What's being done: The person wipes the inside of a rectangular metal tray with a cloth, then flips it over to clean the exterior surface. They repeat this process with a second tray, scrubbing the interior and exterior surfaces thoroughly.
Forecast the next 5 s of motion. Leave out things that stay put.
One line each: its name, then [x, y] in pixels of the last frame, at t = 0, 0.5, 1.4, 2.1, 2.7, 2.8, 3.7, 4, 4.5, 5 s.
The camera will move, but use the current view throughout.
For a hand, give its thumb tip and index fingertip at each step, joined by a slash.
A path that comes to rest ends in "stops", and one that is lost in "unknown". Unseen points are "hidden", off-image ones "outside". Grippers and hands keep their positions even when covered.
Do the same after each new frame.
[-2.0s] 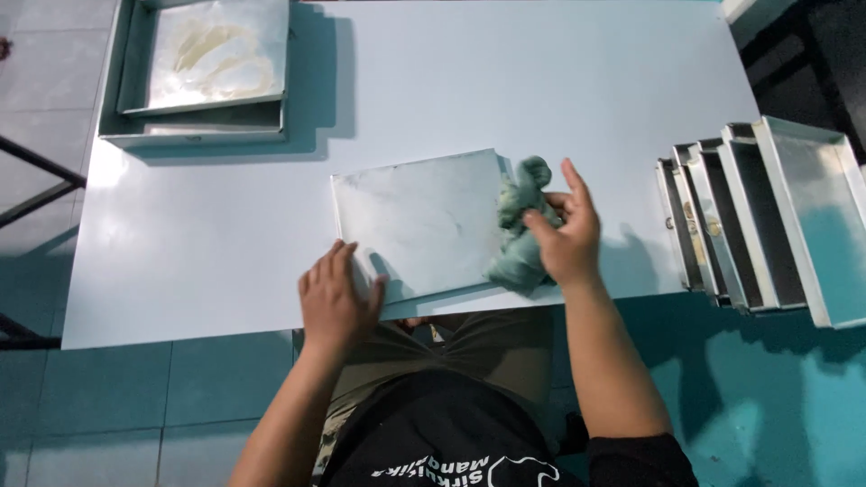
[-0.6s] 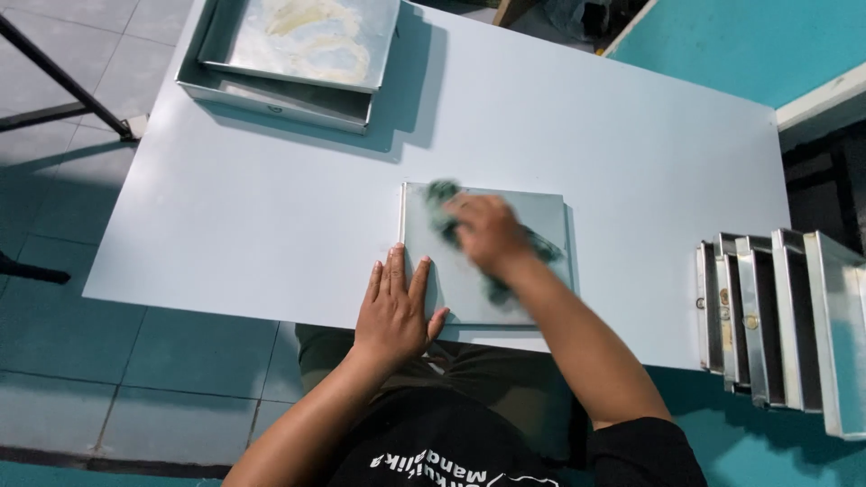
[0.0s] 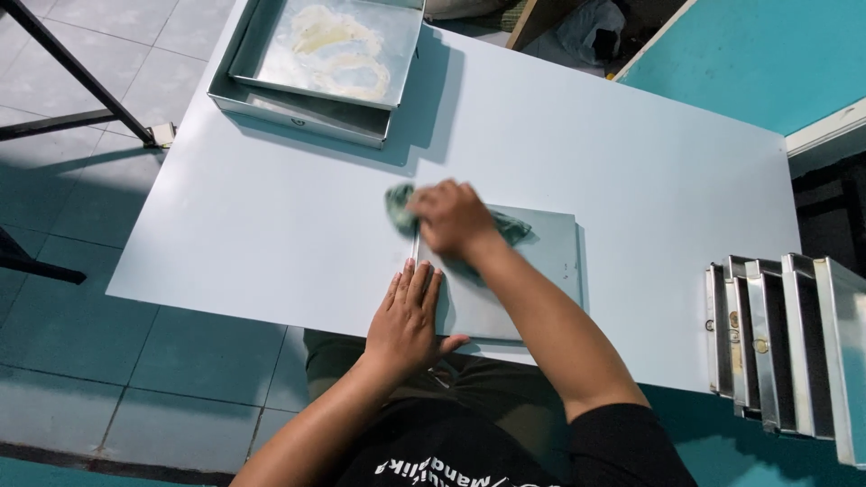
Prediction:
green cloth: [453, 225] [484, 218] [563, 266] [578, 326] [549, 270] [545, 272] [469, 312] [575, 324] [484, 291] [563, 291]
left hand: [471, 340]/[438, 276] [472, 340]/[435, 276] [473, 343]/[437, 276] [475, 348]/[443, 278] [465, 330]/[445, 276] [446, 286]/[445, 254] [449, 231]/[455, 209] stops
right hand: [421, 222]/[416, 210] [457, 208]/[469, 195] [555, 250]/[561, 240] [555, 324]/[562, 299] [560, 281]/[539, 253] [558, 282]/[536, 255] [448, 353]/[431, 345] [585, 329]/[565, 334] [457, 314]/[441, 310] [536, 298]/[523, 294]

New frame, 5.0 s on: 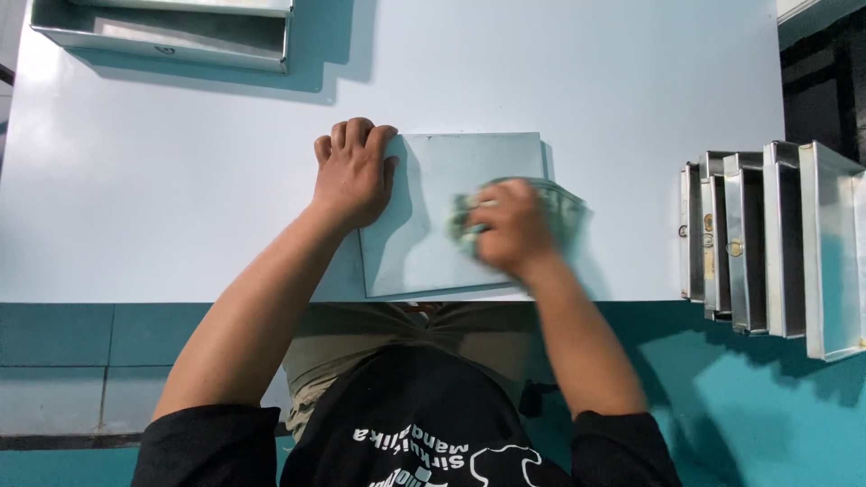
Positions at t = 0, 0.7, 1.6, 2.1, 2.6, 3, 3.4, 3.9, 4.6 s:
green cloth: [521, 221] [517, 209] [533, 214] [535, 226] [544, 270] [529, 166] [487, 161] [387, 173] [394, 146]
left hand: [386, 166]/[390, 141] [389, 163]/[394, 139] [401, 171]/[402, 140] [476, 292]/[488, 252] [476, 291]/[489, 253] [473, 292]/[487, 253] [470, 297]/[488, 259] [472, 294]/[481, 267] [471, 291]/[485, 256]
right hand: [493, 232]/[478, 230] [497, 205]/[513, 198] [527, 209]/[539, 200] [529, 221]/[542, 208] [535, 259]/[548, 249] [514, 152]/[526, 128] [457, 140]/[455, 130] [370, 200]/[351, 180] [389, 162]/[373, 131]

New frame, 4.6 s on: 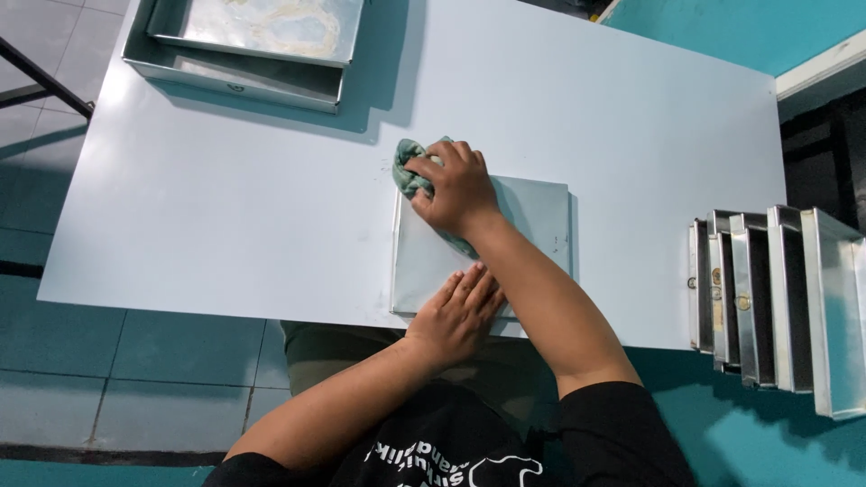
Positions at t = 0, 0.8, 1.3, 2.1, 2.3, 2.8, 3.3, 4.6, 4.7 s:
green cloth: [428, 183] [510, 239] [526, 254] [449, 252] [443, 244] [495, 223] [543, 234] [418, 206] [415, 227]
left hand: [490, 324]/[507, 290] [494, 322]/[514, 291] [493, 322]/[511, 292] [413, 294]/[398, 238] [415, 287]/[396, 236] [422, 286]/[406, 236] [420, 288]/[404, 238] [412, 286]/[392, 239] [411, 287]/[390, 240]
right hand: [421, 197]/[409, 168] [504, 259]/[492, 236] [515, 268]/[508, 244] [422, 271]/[413, 251] [433, 271]/[424, 246] [473, 237]/[472, 215] [538, 237]/[538, 212] [400, 232]/[396, 206] [407, 254]/[396, 232]

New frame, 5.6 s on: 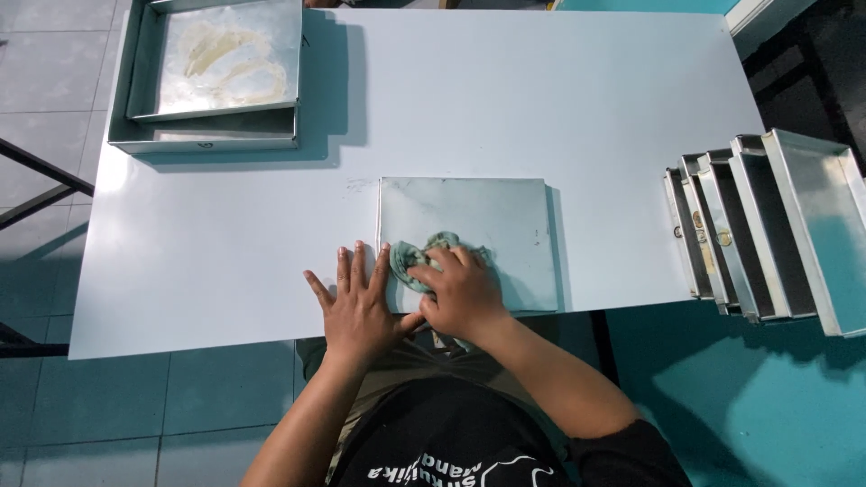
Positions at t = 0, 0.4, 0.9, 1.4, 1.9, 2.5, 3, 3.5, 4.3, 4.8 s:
green cloth: [433, 262] [560, 255] [581, 232] [598, 242] stops
shallow rectangular metal tray: [467, 245] [463, 239] [453, 236] [436, 287] [397, 247] [435, 261] [478, 236] outside [839, 196] [809, 206]
left hand: [434, 318]/[387, 248] [435, 312]/[385, 247] [425, 314]/[373, 252] [345, 359]/[358, 323] [304, 245]/[312, 255] [345, 252]/[330, 239] [333, 268]/[330, 250] [341, 269]/[336, 252] [347, 266]/[337, 248] [305, 189]/[306, 177]
right hand: [429, 293]/[410, 274] [554, 246]/[557, 225] [582, 238]/[587, 220] [553, 299]/[523, 270] [494, 304]/[517, 253] [454, 326]/[449, 321] [534, 324]/[514, 315] outside unknown

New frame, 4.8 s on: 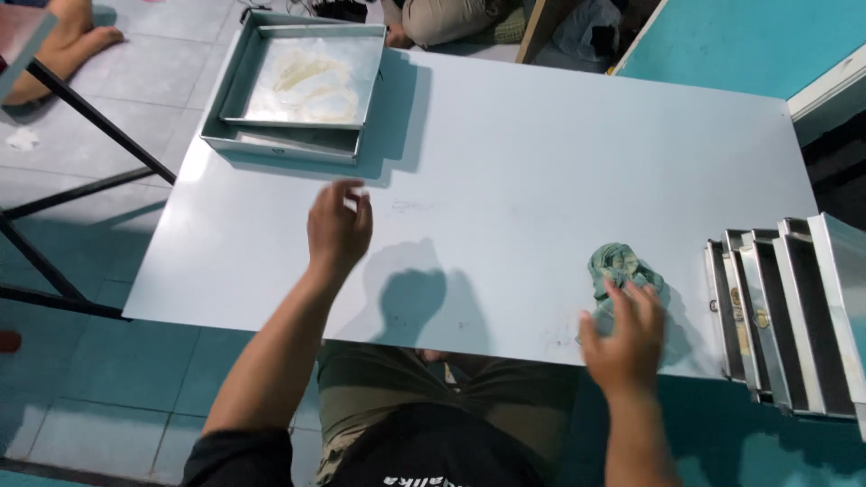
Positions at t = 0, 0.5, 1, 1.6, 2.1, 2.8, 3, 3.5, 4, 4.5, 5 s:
green cloth: [626, 288] [626, 288] [626, 288] [613, 297] [580, 298] [538, 242] [526, 301] [534, 240] [534, 326] [547, 234] [567, 323]
square metal tray with yellow smear: [306, 77] [310, 75] [360, 74] [461, 263] [477, 261] [465, 251] [465, 249] [466, 253] stops
left hand: [358, 197]/[361, 187] [332, 129]/[341, 128] [397, 180]/[403, 171] [515, 358]/[520, 346] [450, 328]/[442, 312] [443, 316]/[436, 316] [440, 319]/[435, 318] [443, 320]/[435, 319] stops
right hand: [590, 315]/[611, 285] [553, 296]/[577, 270] [548, 296]/[574, 272] [589, 292]/[629, 261] [567, 297]/[587, 278] [531, 236]/[532, 229] [526, 298]/[526, 295] [534, 237]/[534, 229] [530, 313]/[526, 313] [538, 231]/[539, 232] [535, 312]/[537, 316]

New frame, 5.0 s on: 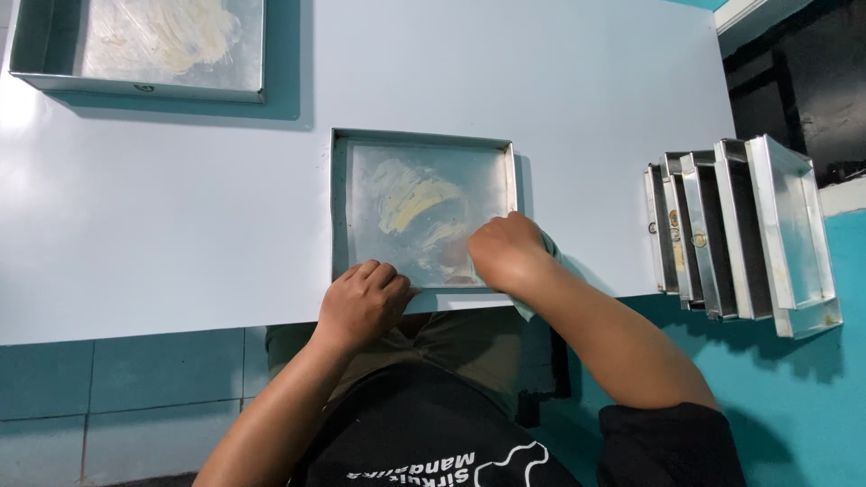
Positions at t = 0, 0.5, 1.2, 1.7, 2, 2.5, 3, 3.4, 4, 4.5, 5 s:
green cloth: [530, 266] [526, 156] [532, 259] [497, 194] [487, 247] [496, 219] [492, 249] [500, 236] [491, 257] [486, 188] [475, 285]
right hand: [498, 260]/[500, 263] [485, 160]/[488, 172] [491, 265]/[494, 274] [494, 188]/[480, 171] [480, 242]/[463, 232] [491, 206]/[475, 210] [486, 240]/[468, 239] [490, 223]/[475, 227] [483, 247]/[464, 247] [483, 176]/[474, 167] [462, 272]/[446, 276]

